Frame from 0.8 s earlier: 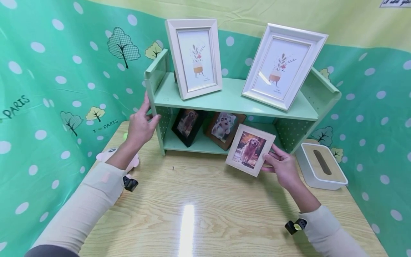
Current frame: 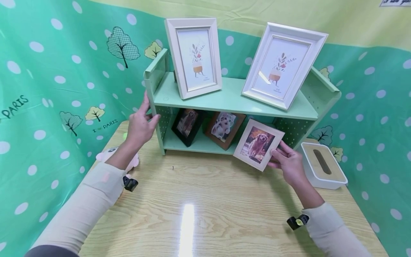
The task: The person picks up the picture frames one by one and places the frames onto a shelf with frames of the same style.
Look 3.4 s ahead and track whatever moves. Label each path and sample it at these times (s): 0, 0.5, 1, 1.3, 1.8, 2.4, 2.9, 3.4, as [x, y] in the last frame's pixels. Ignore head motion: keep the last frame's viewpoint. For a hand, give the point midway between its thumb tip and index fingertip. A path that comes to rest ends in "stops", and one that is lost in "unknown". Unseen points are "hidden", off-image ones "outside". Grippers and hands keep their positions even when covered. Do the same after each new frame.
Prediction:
small beige picture frame with a dog photo: [259, 145] [262, 141] [263, 139] [263, 137] [263, 136] [264, 133] stops
right hand: [275, 144] [277, 141] [279, 139] [278, 137] [278, 135] [278, 132] stops

